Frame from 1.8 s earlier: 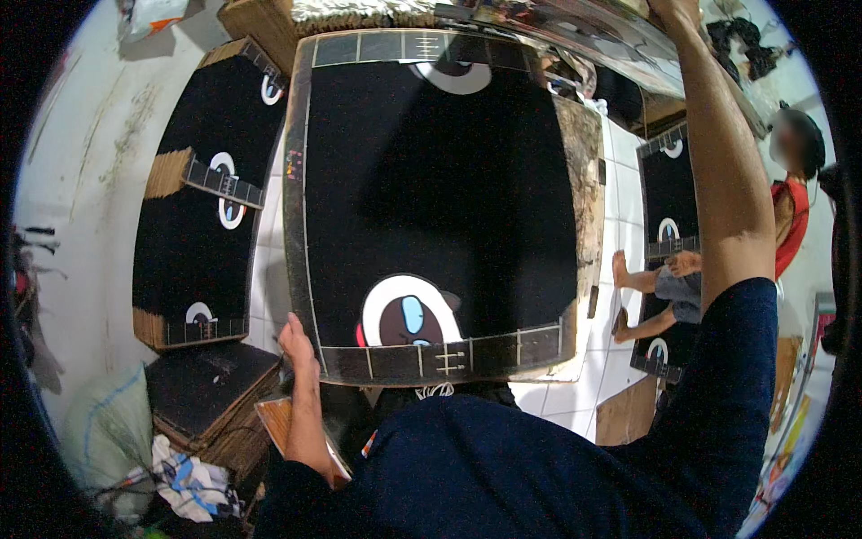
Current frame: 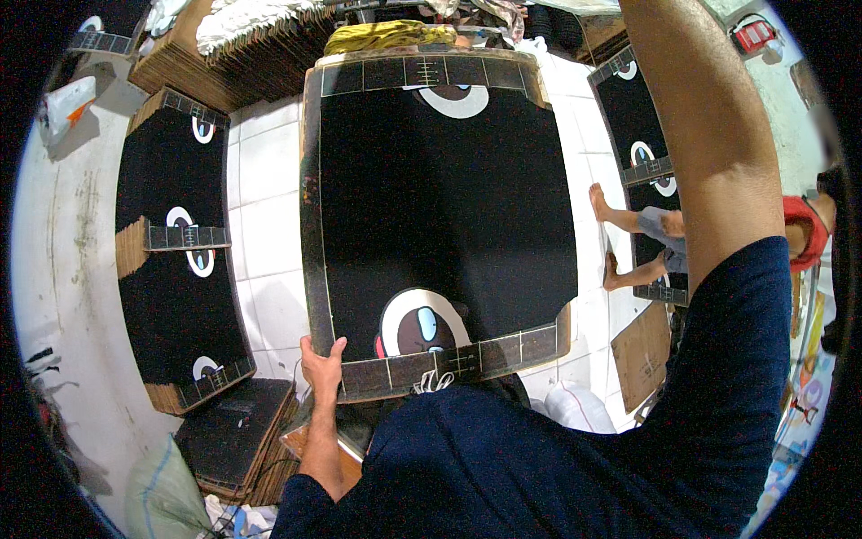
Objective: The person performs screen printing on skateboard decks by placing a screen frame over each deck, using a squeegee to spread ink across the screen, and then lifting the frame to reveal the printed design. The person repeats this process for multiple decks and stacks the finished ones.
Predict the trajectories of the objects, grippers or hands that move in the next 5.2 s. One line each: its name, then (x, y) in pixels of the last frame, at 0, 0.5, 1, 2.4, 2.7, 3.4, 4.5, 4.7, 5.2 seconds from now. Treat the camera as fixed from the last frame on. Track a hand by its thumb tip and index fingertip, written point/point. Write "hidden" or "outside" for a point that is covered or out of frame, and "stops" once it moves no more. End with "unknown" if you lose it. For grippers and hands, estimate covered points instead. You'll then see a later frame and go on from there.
wooden screen printing frame: hidden hidden outside hidden outside (496, 109) (481, 117) stops
squeegee: hidden hidden hidden hidden hidden (483, 120) (453, 59) (461, 89) (468, 124)
board with black printed fabric: (442, 222) (437, 221) (442, 215) (444, 195) (445, 195) (442, 219) stops
left hand: (343, 339)/(317, 338) (340, 335)/(312, 337) (344, 335)/(313, 335) (471, 98)/(443, 65) (460, 76)/(438, 55) (366, 198)/(402, 203) (426, 236)/(372, 198) (421, 237)/(371, 199) (416, 229)/(370, 191)

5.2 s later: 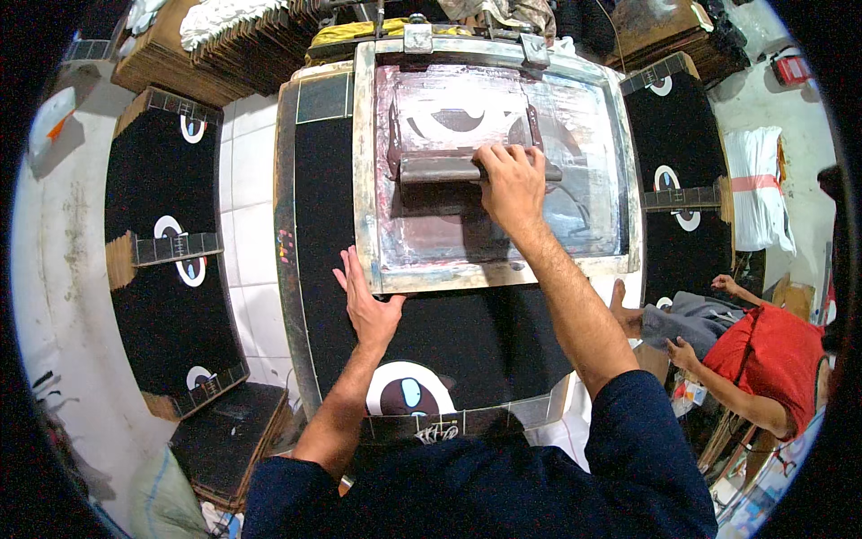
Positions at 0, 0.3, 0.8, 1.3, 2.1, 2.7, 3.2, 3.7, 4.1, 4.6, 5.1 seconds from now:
wooden screen printing frame: (496, 164) (487, 164) (484, 163) (490, 161) (567, 40) outside outside outside outside outside outside
squeegee: (474, 170) (480, 124) (472, 85) (477, 173) outside hidden hidden hidden hidden hidden hidden
board with black printed fabric: hidden hidden hidden hidden hidden hidden (350, 274) (283, 288) (215, 430) (362, 312) (364, 267)
left hand: (406, 289)/(351, 250) (408, 292)/(358, 263) (407, 293)/(363, 267) (408, 288)/(364, 262) (307, 195)/(214, 142) (362, 406)/(362, 406) (357, 406)/(348, 398) (265, 361)/(265, 363) (193, 445)/(188, 443) (519, 439)/(529, 424) (281, 386)/(272, 390)
right hand: (490, 172)/(482, 158) (485, 138)/(484, 114) (475, 101)/(476, 75) (493, 188)/(484, 158) outside unknown

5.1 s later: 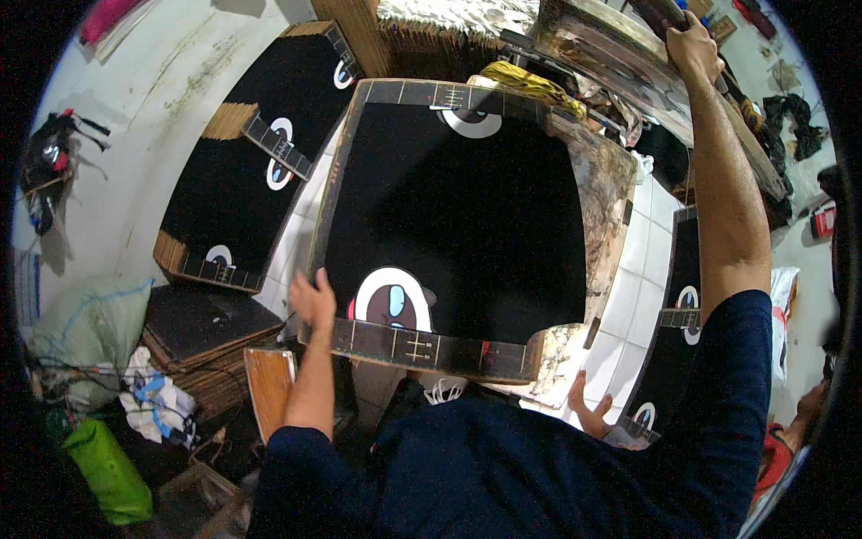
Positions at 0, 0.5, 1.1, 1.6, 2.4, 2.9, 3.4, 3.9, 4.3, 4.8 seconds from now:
wooden screen printing frame: (640, 70) (643, 83) (660, 92) (658, 96) (657, 96) (611, 152) (576, 185) stops
squeegee: (667, 19) hidden hidden hidden hidden (609, 135) (569, 168) (571, 167) (574, 170) (573, 174)
board with black printed fabric: (451, 222) (504, 230) (501, 248) (504, 244) (504, 242) stops
left hand: (324, 274)/(310, 277) (336, 268)/(348, 281) (371, 297)/(348, 286) (374, 290)/(347, 278) (377, 286)/(349, 269) (470, 124)/(494, 135) (483, 238)/(460, 194) (485, 247)/(465, 195) stops
right hand: (670, 24)/(682, 8) (675, 26)/(689, 20) (668, 22)/(683, 19) (675, 14)/(686, 9) (680, 18)/(689, 14) (620, 160)/(623, 138) (573, 178)/(576, 161) stops

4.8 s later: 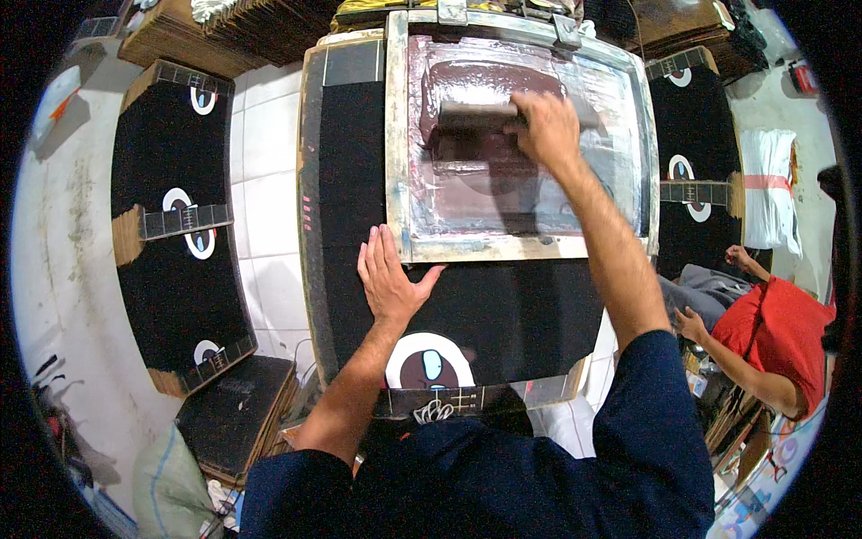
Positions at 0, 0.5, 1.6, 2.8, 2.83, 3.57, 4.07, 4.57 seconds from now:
wooden screen printing frame: (519, 141) (517, 136) (526, 145) (518, 144) (517, 143) outside outside outside
squeegee: (515, 116) (508, 105) (513, 131) (514, 160) (517, 162) hidden hidden hidden
left hand: (439, 267)/(383, 227) (435, 268)/(384, 228) (431, 256)/(376, 216) (432, 260)/(381, 219) (432, 259)/(381, 217) (287, 260)/(266, 248) (374, 362)/(366, 358) (346, 381)/(343, 374)
right hand: (511, 124)/(512, 98) (519, 105)/(510, 85) (524, 136)/(514, 117) (529, 183)/(521, 151) (530, 190)/(524, 158) unknown

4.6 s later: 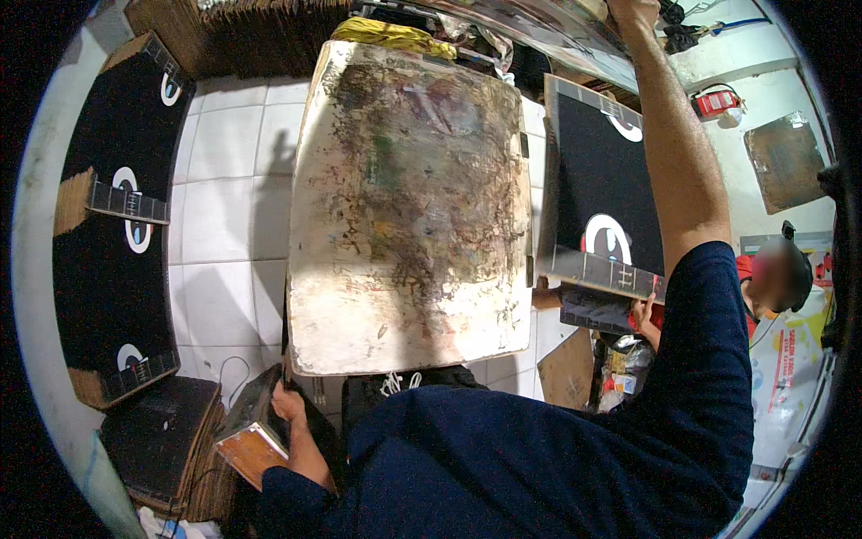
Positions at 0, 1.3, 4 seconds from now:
wooden screen printing frame: (552, 27) (556, 33) outside
board with black printed fabric: (285, 337) (366, 234) (399, 222)
left hand: (286, 386)/(282, 379) (517, 352)/(525, 330) (295, 313)/(262, 306)

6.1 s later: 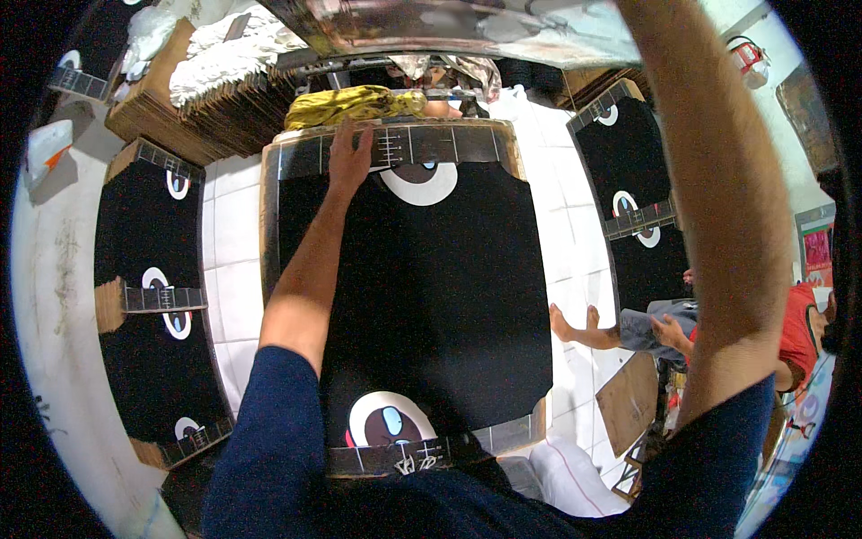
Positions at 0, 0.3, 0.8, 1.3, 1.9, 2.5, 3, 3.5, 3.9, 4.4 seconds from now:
wooden screen printing frame: hidden (462, 136) (447, 206) (452, 207) (447, 210) (452, 212) (456, 214) (453, 209) (455, 209) (464, 93)
squeegee: hidden (469, 45) (437, 192) (427, 159) (429, 146) (436, 208) (434, 188) (426, 176) (458, 246) outside
board with black printed fabric: (411, 290) (404, 329) stops
left hand: (373, 129)/(353, 111) (251, 263)/(283, 206) (361, 326)/(325, 320) (386, 333)/(332, 303) (382, 333)/(333, 302) (376, 322)/(327, 291) (373, 326)/(324, 292) (378, 327)/(325, 290) (377, 320)/(325, 279) (250, 289)/(218, 272)

